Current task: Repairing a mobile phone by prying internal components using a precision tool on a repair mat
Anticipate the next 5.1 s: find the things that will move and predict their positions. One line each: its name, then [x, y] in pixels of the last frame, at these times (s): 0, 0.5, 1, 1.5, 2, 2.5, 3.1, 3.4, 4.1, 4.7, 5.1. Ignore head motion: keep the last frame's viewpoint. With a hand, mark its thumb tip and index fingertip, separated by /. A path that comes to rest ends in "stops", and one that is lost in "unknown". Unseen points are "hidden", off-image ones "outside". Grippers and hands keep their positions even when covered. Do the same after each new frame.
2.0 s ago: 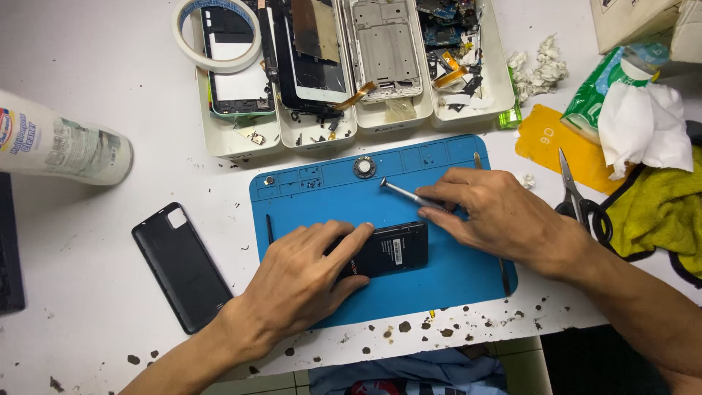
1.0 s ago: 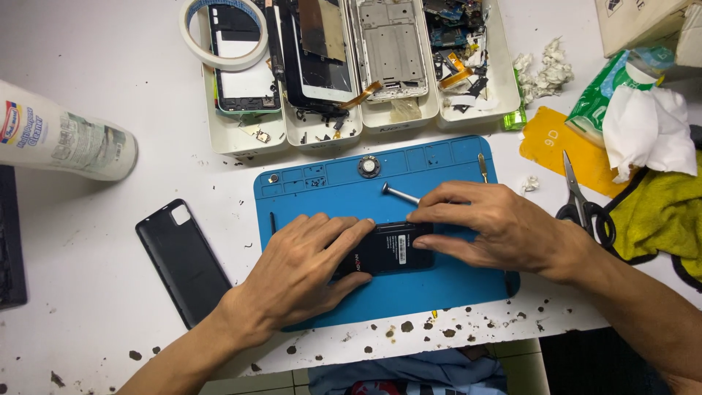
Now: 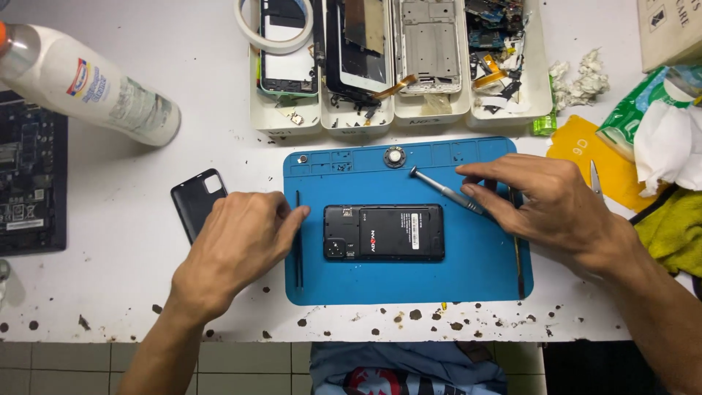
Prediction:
black tweezers: [298, 239] [346, 234] [492, 197] [506, 205] [513, 217] [513, 217] [516, 218] [514, 219] [512, 195] [511, 202] [512, 242]
left hand: [306, 211]/[277, 235] [353, 227]/[347, 238] [395, 250]/[390, 190] [390, 253]/[389, 211] stops
right hand: [466, 196]/[460, 170] [441, 249]/[429, 219] [456, 214]/[453, 192] [459, 220]/[462, 204] [464, 222]/[469, 213] [465, 221]/[470, 211] [468, 223]/[473, 213] [466, 225]/[469, 215] [471, 214]/[473, 204] [467, 220]/[471, 206] [471, 236]/[465, 229]

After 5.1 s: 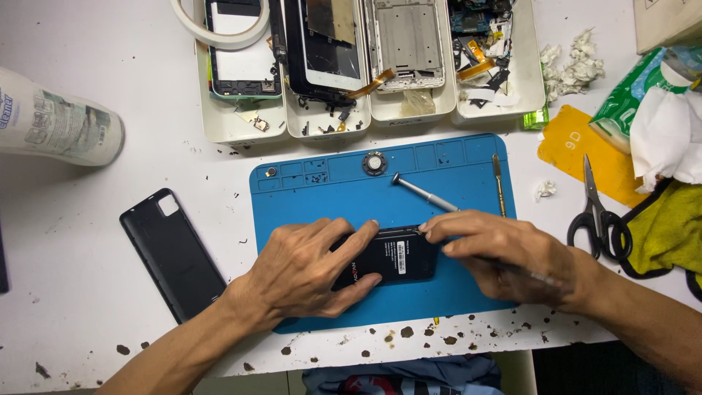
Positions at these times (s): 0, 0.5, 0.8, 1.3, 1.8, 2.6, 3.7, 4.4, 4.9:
black smartphone with exposed battery: [377, 258] [378, 257] [376, 258] [378, 267] [374, 261] [368, 251] [363, 258] [361, 268] [361, 268]
black tweezers: [505, 264] [491, 292] [529, 241] [457, 213] [438, 227] [404, 211] stops
silver precision screwdriver: [434, 199] [434, 199] [434, 199] [434, 199] [434, 199] [434, 199] [468, 203] [450, 224] [437, 215]
left hand: [379, 274]/[374, 225] [378, 275]/[373, 223] [379, 275]/[372, 227] [379, 283]/[365, 252] [375, 279]/[366, 234] [368, 285]/[362, 216] [366, 298]/[360, 226] [372, 239]/[372, 184] [374, 235]/[369, 182]
right hand: [460, 256]/[454, 251] [448, 268]/[439, 254] [465, 254]/[467, 229] [445, 241]/[449, 224] [439, 251]/[438, 231] [451, 230]/[460, 193] [439, 235]/[438, 220] [417, 208]/[403, 196] [406, 206]/[394, 199]

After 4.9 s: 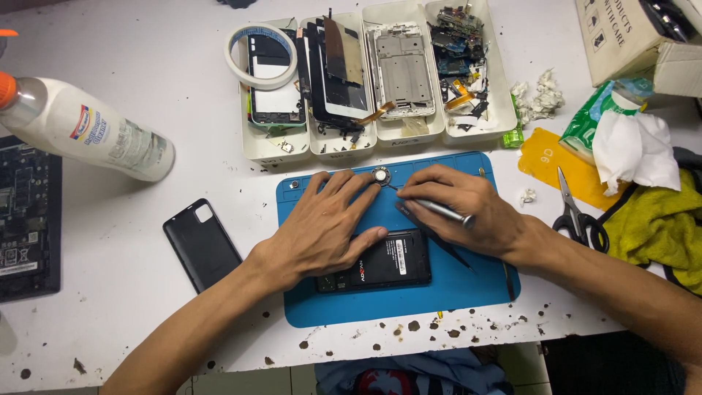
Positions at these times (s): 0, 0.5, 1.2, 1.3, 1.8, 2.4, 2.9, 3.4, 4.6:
silver precision screwdriver: [434, 206] [464, 202] [449, 205] [448, 206] [437, 219] [441, 209] [443, 210] [428, 227] hidden
left hand: [383, 230]/[378, 190] [388, 294]/[387, 232] [390, 289]/[385, 233] [390, 290]/[385, 233] [391, 289]/[385, 233] [392, 288]/[385, 232] [392, 290]/[384, 234] [386, 268]/[390, 215] [369, 227]/[435, 211]
right hand: [409, 203]/[399, 197] [437, 219]/[425, 213] [425, 226]/[421, 216] [424, 226]/[420, 217] [415, 237]/[417, 223] [417, 230]/[421, 219] [418, 229]/[420, 218] [408, 240]/[414, 228] [411, 249]/[408, 209]

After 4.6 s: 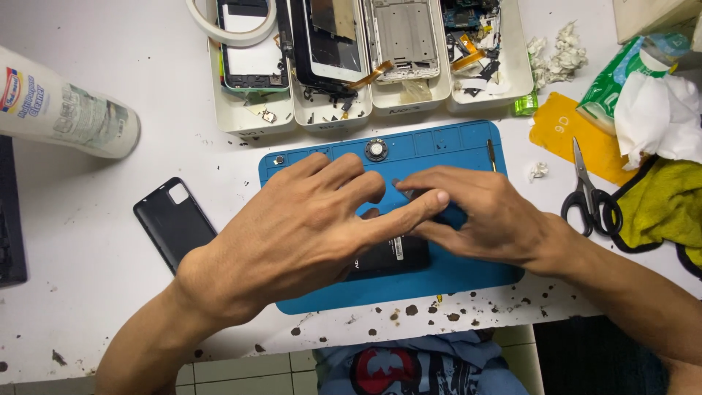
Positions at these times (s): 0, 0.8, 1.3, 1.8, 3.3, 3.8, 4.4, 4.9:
right hand: [409, 230]/[406, 187] [411, 207]/[420, 201] [412, 216]/[412, 196] [412, 211]/[416, 200] [414, 215]/[412, 204] [412, 212]/[412, 205] [413, 210]/[417, 204] [411, 206]/[424, 207]

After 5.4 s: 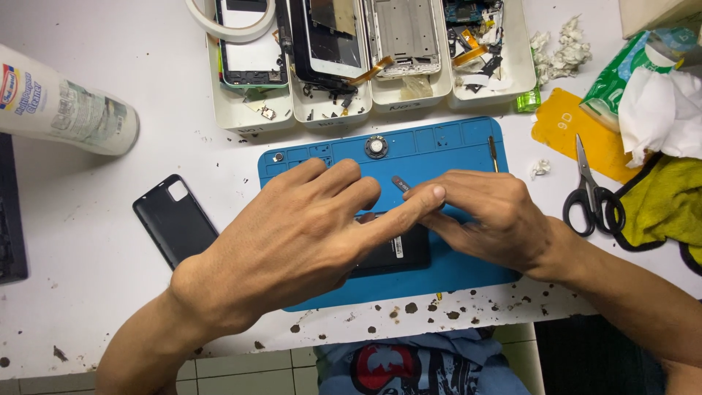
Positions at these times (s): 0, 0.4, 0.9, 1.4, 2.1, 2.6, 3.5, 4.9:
left hand: [352, 205]/[437, 185] [361, 200]/[434, 178] [379, 215]/[436, 193] [358, 212]/[437, 190] [354, 212]/[432, 187] [347, 205]/[432, 179] [338, 209]/[356, 205] [353, 256]/[358, 228]
right hand: [411, 207]/[416, 205] [416, 204]/[424, 200] [420, 208]/[420, 204] [409, 206]/[420, 200] [408, 208]/[416, 204] [409, 210]/[409, 201] [411, 213]/[413, 193] [413, 223]/[409, 207]

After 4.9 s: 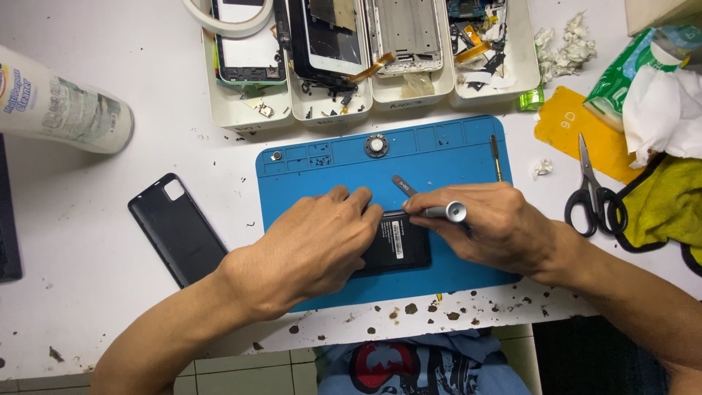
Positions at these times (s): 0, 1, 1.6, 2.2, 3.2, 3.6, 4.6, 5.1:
black smartphone with exposed battery: [374, 244] [389, 249] stops
silver precision screwdriver: [437, 212] [424, 216] [458, 228] hidden [448, 207] [444, 209] [448, 199] [444, 210]
left hand: [354, 256]/[359, 228] [415, 231]/[448, 216] [378, 225]/[449, 209] [360, 211]/[442, 189] [347, 213]/[441, 188] [352, 215]/[439, 187] stops
right hand: [415, 223]/[411, 207] [423, 223]/[415, 216] [418, 220]/[413, 209] [412, 211]/[417, 203] [409, 209]/[423, 207] [411, 213]/[412, 202] [402, 208]/[417, 197] [409, 216]/[412, 203]

